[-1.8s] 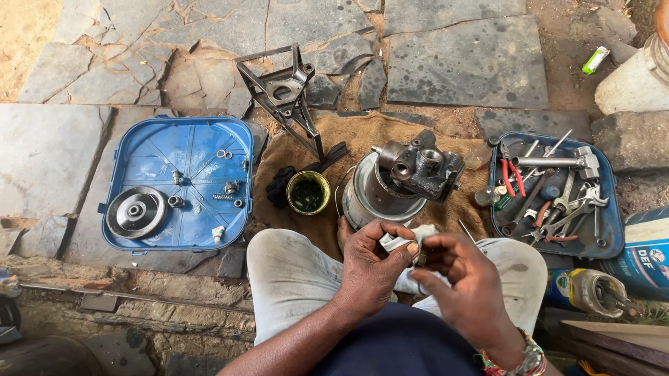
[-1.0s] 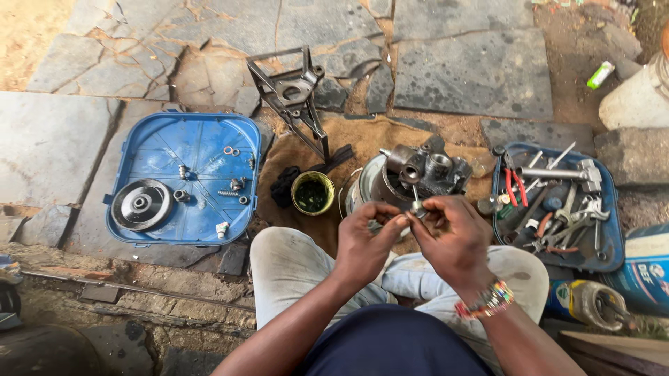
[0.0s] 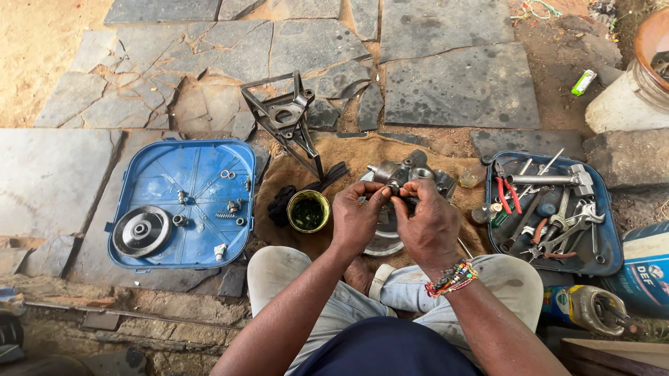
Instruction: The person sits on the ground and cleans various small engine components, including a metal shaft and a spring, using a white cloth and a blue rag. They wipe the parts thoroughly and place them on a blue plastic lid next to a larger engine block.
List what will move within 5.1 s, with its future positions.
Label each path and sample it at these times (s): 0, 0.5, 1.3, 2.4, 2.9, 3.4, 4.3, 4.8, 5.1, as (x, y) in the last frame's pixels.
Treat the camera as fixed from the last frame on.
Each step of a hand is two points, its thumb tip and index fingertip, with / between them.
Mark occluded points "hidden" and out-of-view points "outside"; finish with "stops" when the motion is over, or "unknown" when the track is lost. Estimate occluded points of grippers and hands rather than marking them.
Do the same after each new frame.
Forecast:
white cloth: hidden hidden hidden (365, 193) (360, 227) (358, 235) (360, 233) (352, 229) hidden
dark metal pump body with shaft: (412, 174) (412, 174) (428, 173) (419, 184) (420, 182) (415, 179) stops
left hand: (388, 192)/(385, 189) (394, 191)/(387, 188) (395, 192)/(386, 176) (342, 165)/(363, 170) (335, 192)/(351, 193) (331, 200)/(351, 202) (333, 198)/(352, 199) (333, 198)/(354, 201) (359, 201)/(368, 203)
right hand: (392, 200)/(409, 185) (393, 203)/(406, 185) (413, 208)/(445, 162) (418, 218)/(446, 171) (440, 206)/(442, 160) (432, 198)/(430, 152) stops

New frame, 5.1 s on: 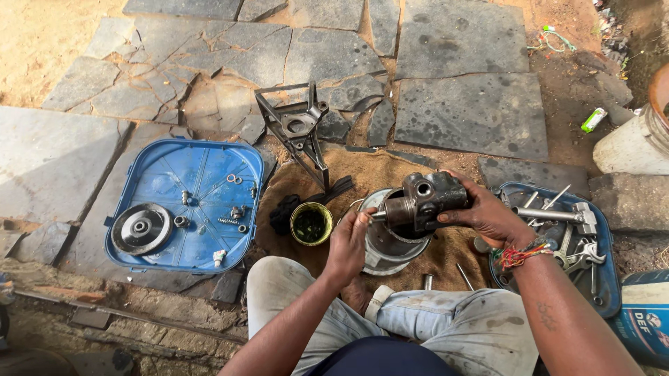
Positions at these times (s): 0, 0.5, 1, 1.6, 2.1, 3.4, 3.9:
white cloth: hidden hidden hidden hidden (403, 264) (422, 269) (420, 281)
left hand: (364, 215)/(373, 217) (371, 237)/(372, 242) (382, 254)/(379, 257) (378, 245)/(379, 243) (392, 245)/(408, 245) (426, 280)/(434, 255) (418, 268)/(417, 260)
right hand: (442, 220)/(439, 174) (439, 222)/(431, 174) (441, 219)/(424, 169) (447, 219)/(442, 172) (442, 261)/(440, 239) (439, 283)/(441, 256) (432, 283)/(425, 259)

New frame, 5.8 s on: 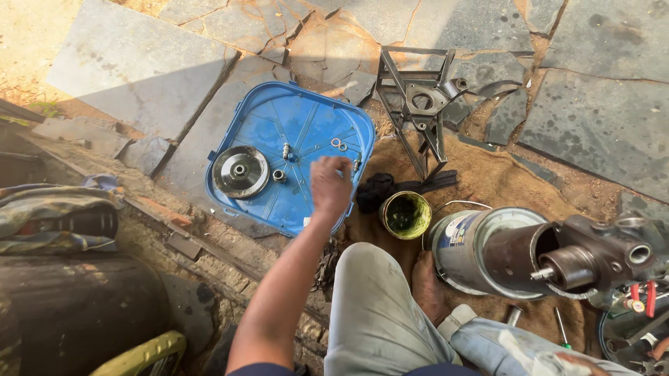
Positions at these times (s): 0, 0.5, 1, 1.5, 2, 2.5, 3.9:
white cloth: hidden hidden hidden (552, 355) (555, 353) (565, 360) (549, 355)
left hand: (351, 166)/(350, 166) (336, 142)/(339, 133) (363, 152)/(362, 153) (541, 350)/(533, 342) (560, 356)/(548, 346) outside/(584, 363) (545, 360)/(540, 356)

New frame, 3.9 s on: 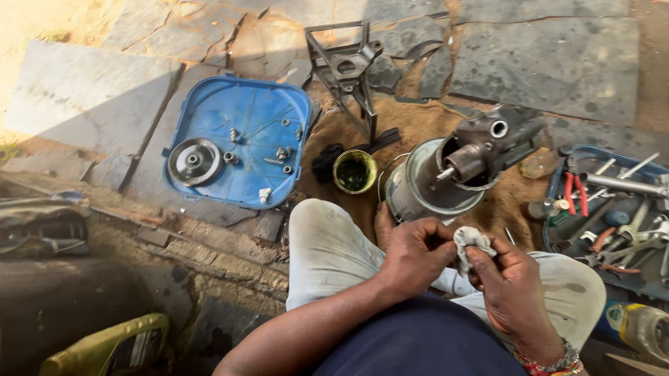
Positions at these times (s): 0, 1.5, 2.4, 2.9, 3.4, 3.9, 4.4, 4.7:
white cloth: (470, 245) (484, 246) outside outside hidden hidden hidden hidden
small metal plug with pin: hidden hidden hidden hidden (559, 298) (521, 278) (488, 272) (488, 275)
thin copper washer: hidden (412, 227) (465, 254) (472, 252) (464, 247) (457, 251) stops
left hand: (457, 244)/(455, 243) (410, 222)/(420, 216) (466, 257)/(477, 247) (471, 251)/(485, 248) (457, 238)/(482, 237) (451, 254)/(458, 257) (447, 252)/(448, 254) (452, 259)/(446, 260)
right hand: (471, 251)/(465, 240) (503, 253)/(490, 251) outside outside (565, 310)/(548, 279) (519, 281)/(511, 267) (497, 288)/(490, 264) (497, 289)/(491, 265)

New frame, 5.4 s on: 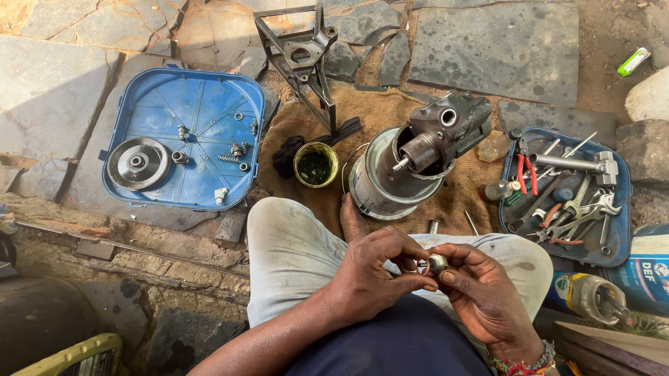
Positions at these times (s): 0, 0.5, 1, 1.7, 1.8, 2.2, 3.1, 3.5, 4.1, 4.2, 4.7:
small metal plug with pin: (436, 264) (435, 274) (433, 273) (468, 258) (474, 262) (440, 270) stops
left hand: (433, 289)/(423, 259) (441, 300)/(432, 264) (440, 296)/(431, 264) (427, 277)/(423, 215) (427, 275)/(416, 208) (426, 278)/(425, 209) (430, 287)/(427, 219) (432, 289)/(429, 228) (432, 287)/(433, 238) (433, 289)/(434, 238) (431, 287)/(430, 231)
right hand: (448, 273)/(439, 252) (452, 277)/(435, 260) (453, 277)/(438, 260) (477, 270)/(472, 249) (481, 278)/(480, 253) (445, 286)/(447, 258) (453, 280)/(449, 258) (456, 281)/(451, 259) (454, 280)/(448, 256) (453, 281)/(449, 257) (449, 285)/(447, 258)

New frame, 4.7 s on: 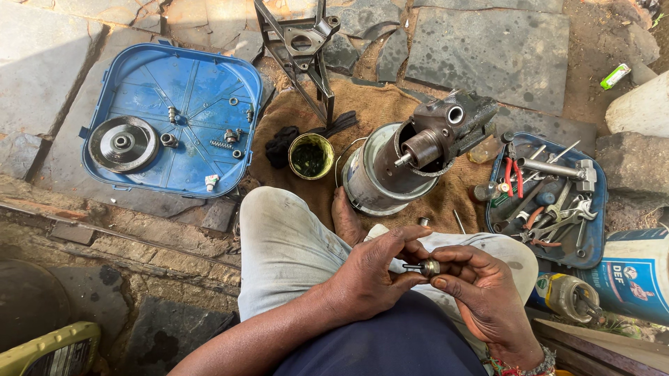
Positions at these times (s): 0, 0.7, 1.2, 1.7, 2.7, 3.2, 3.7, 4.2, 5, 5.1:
small metal plug with pin: (429, 268) (426, 266) (427, 266) (426, 269) (423, 262) (425, 256) (439, 205) (433, 187) hidden hidden
left hand: (424, 284)/(427, 228) (425, 285)/(430, 238) (427, 283)/(430, 231) (426, 285)/(435, 233) (424, 276)/(429, 230) (425, 268)/(428, 222) (408, 258)/(408, 213) (356, 256)/(349, 222) (366, 246)/(373, 218) (380, 245)/(387, 215)
right hand: (439, 282)/(438, 256) (441, 278)/(438, 256) (440, 278)/(438, 256) (442, 270)/(430, 261) (436, 265)/(413, 253) (427, 271)/(422, 245) (434, 210)/(436, 198) (421, 189)/(427, 178) outside outside

